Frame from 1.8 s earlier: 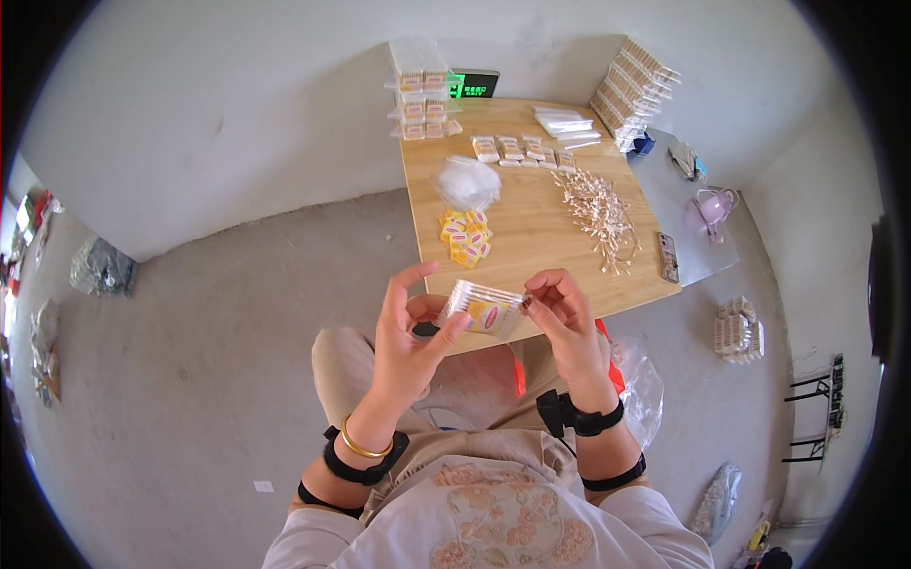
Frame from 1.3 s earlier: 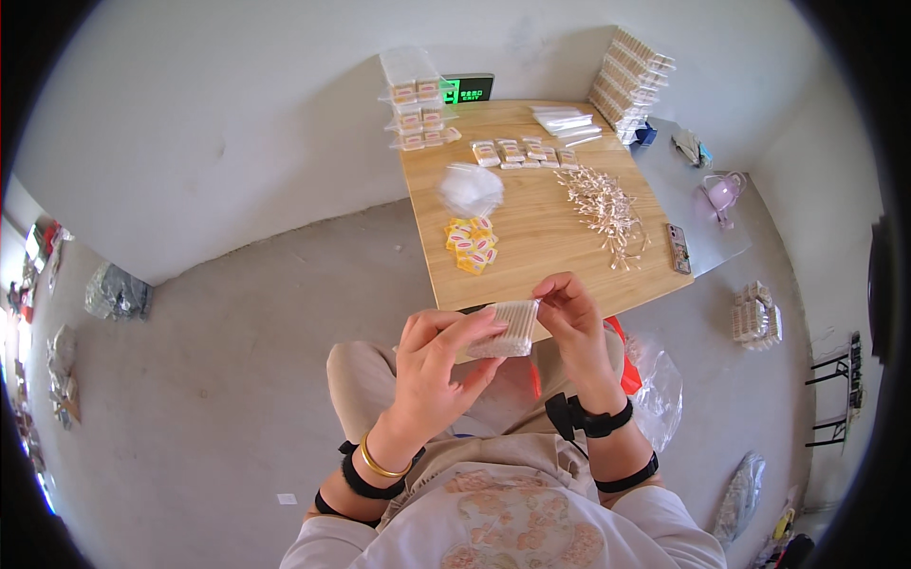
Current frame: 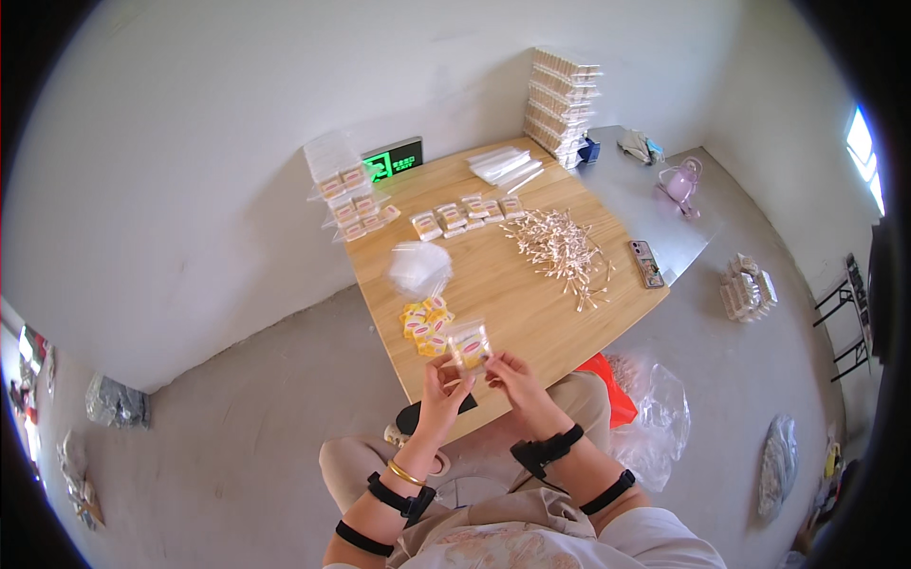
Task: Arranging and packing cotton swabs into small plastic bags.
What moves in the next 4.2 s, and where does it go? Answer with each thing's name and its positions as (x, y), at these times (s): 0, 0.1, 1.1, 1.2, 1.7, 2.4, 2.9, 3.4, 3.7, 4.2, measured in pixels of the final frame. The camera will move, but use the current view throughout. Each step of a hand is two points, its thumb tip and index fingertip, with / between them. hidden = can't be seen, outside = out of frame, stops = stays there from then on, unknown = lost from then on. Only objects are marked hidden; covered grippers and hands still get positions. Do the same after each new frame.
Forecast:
filled cotton swab packet with yellow label: (470, 346) (508, 310) (492, 201) stops
left hand: (467, 375)/(450, 361) (473, 383)/(464, 376) (476, 406)/(466, 409) (477, 405)/(466, 408) (476, 402)/(466, 406) (478, 403)/(467, 406) (476, 402)/(467, 405) (477, 401)/(469, 403) stops
right hand: (489, 355)/(482, 359) (521, 318)/(518, 324) (487, 212)/(480, 198) (482, 214)/(470, 200) (470, 228)/(461, 216) (477, 229)/(466, 218) (502, 223)/(492, 212) (440, 244)/(432, 226) (439, 242)/(432, 225) (408, 280)/(411, 273)

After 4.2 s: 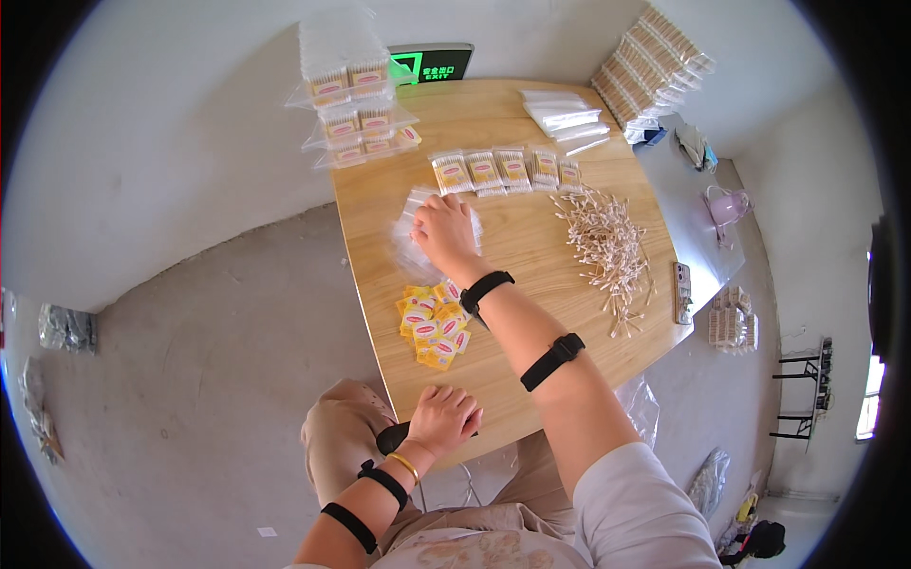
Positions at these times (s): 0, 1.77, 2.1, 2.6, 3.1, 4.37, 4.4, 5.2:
small empty clear plastic bag: (431, 228) (493, 501) (498, 525) (450, 553) (468, 548) (369, 431) (370, 431) (391, 431)
left hand: (477, 412)/(467, 413) (466, 500)/(452, 486) (474, 520)/(471, 511) (424, 538)/(411, 504) (468, 529)/(467, 522) (377, 440)/(359, 412) (381, 441)/(362, 412) (387, 441)/(378, 414)
right hand: (410, 238)/(415, 228) (485, 488)/(486, 479) (472, 515)/(484, 507) (472, 535)/(474, 533) (469, 514)/(464, 509) (472, 453)/(459, 453) stops

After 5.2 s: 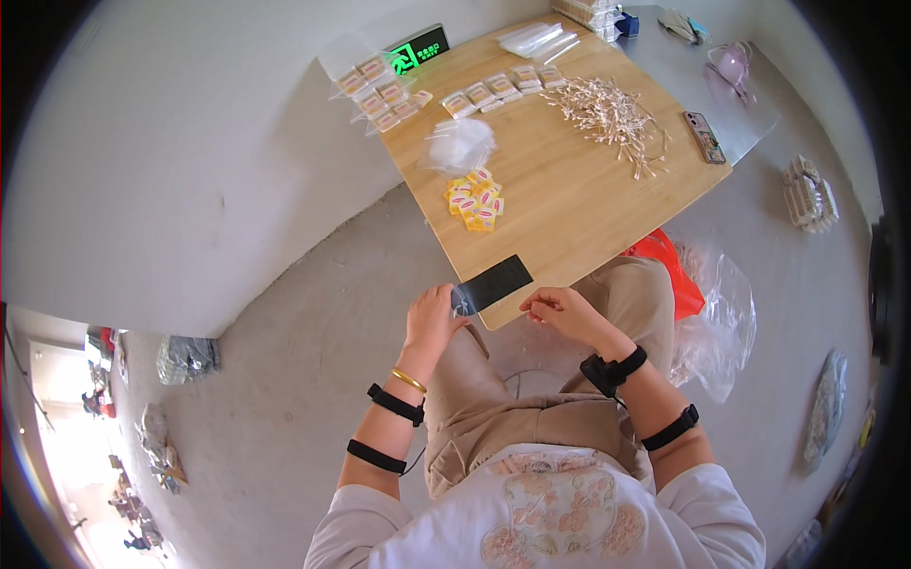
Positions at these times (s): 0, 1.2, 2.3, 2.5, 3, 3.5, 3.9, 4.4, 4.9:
small bunch of cotton swabs: hidden hidden (640, 175) (643, 166) (574, 185) stops
left hand: (465, 321)/(451, 292) (524, 312)/(493, 271) (568, 252)/(553, 215) stops
right hand: (532, 307)/(524, 311) (543, 290)/(536, 295) (654, 187)/(655, 164) (653, 173)/(647, 156) (601, 172)/(597, 168) (681, 205)/(673, 192) (672, 197)/(671, 188) (664, 189)/(659, 178) (580, 193)/(586, 180)

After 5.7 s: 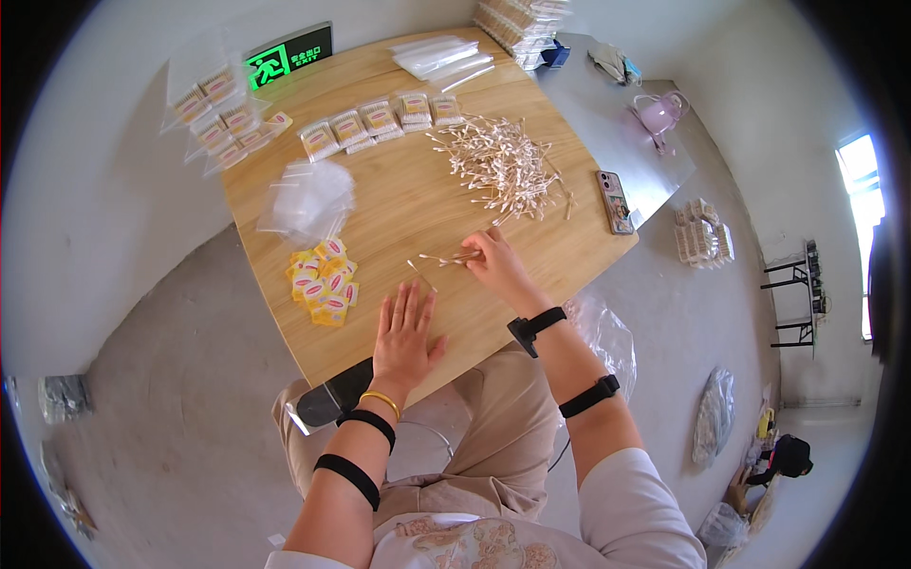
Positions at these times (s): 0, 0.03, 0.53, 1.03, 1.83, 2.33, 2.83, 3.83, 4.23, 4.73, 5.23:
small bunch of cotton swabs: (450, 260) (448, 261) (421, 267) (417, 273) (420, 277) (422, 275) (424, 273) (433, 264) (423, 263) stops
right hand: (467, 263)/(467, 246) (463, 263)/(462, 247) (430, 275)/(430, 260) (424, 272)/(427, 261) (445, 276)/(440, 252) (499, 202)/(494, 196) (423, 244)/(423, 236) (455, 271)/(457, 265) stops

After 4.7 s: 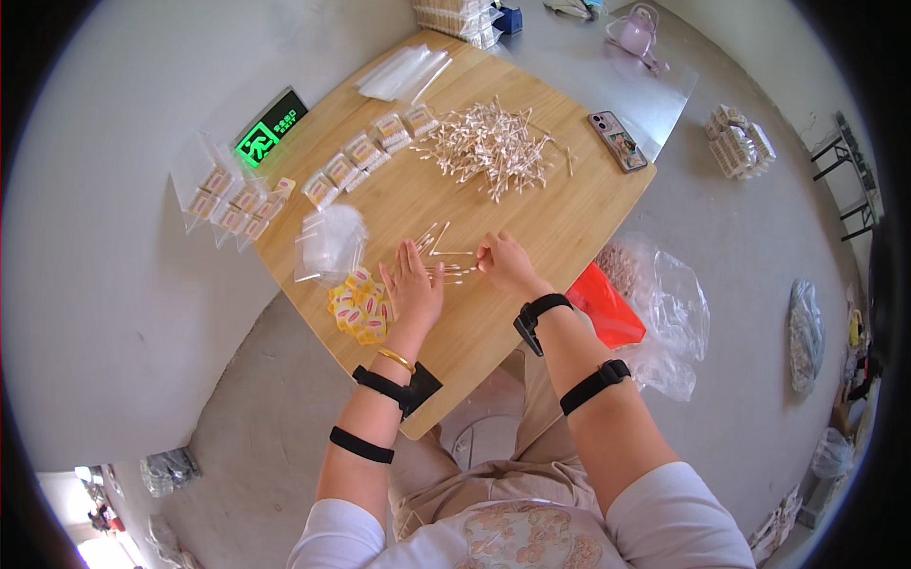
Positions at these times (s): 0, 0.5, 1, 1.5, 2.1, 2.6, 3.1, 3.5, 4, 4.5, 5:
small bunch of cotton swabs: (447, 265) (450, 267) (440, 267) (445, 271) (443, 268) (449, 269) (449, 265) (447, 267) (449, 272) (445, 290) (435, 289)
left hand: (438, 266)/(406, 241) (434, 252)/(436, 252) (467, 295)/(434, 250) (474, 295)/(440, 253) (454, 275)/(421, 243) (462, 300)/(446, 257) (472, 275)/(445, 236) (476, 288)/(445, 246) (474, 295)/(446, 253) (475, 316)/(441, 275) (438, 295)/(403, 268)
right hand: (479, 263)/(480, 255) (478, 264)/(479, 257) (487, 249)/(484, 247) (476, 257)/(470, 236) (449, 282)/(454, 242) (492, 263)/(497, 226) (489, 269)/(494, 231) unknown

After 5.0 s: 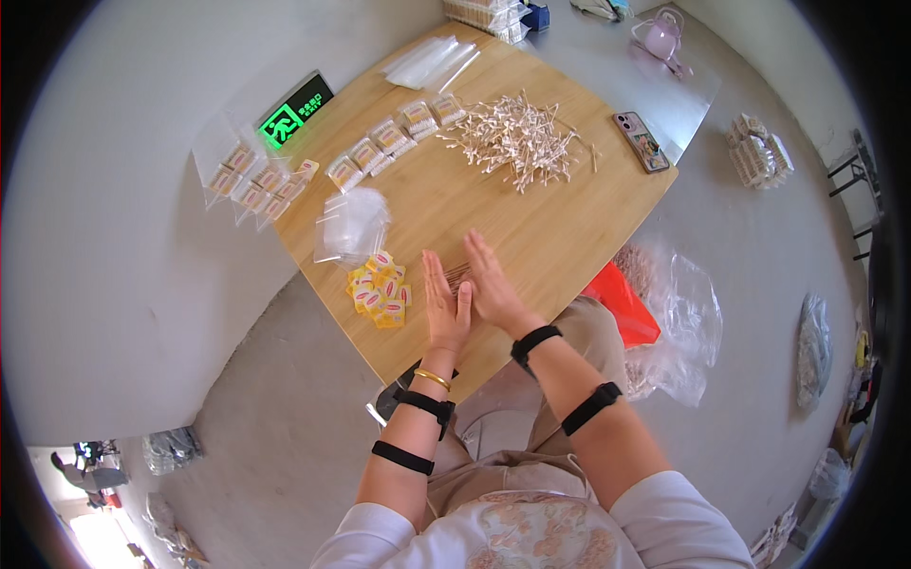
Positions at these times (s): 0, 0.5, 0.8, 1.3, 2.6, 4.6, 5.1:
small bunch of cotton swabs: (457, 277) (467, 279) (472, 283) (474, 283) stops
small bunch of cotton swabs: hidden hidden hidden (492, 146) (438, 233) (453, 216) (448, 219)
left hand: (459, 284)/(425, 256) (479, 307)/(452, 262) (481, 300)/(452, 261) (483, 301)/(462, 265) (485, 300)/(460, 263) (487, 299)/(461, 261) (486, 297)/(454, 256)
right hand: (464, 278)/(469, 237) (528, 234)/(526, 206) (543, 198)/(532, 174) (490, 154)/(483, 147) (424, 221)/(422, 218) (492, 246)/(487, 240) (459, 237)/(457, 228)

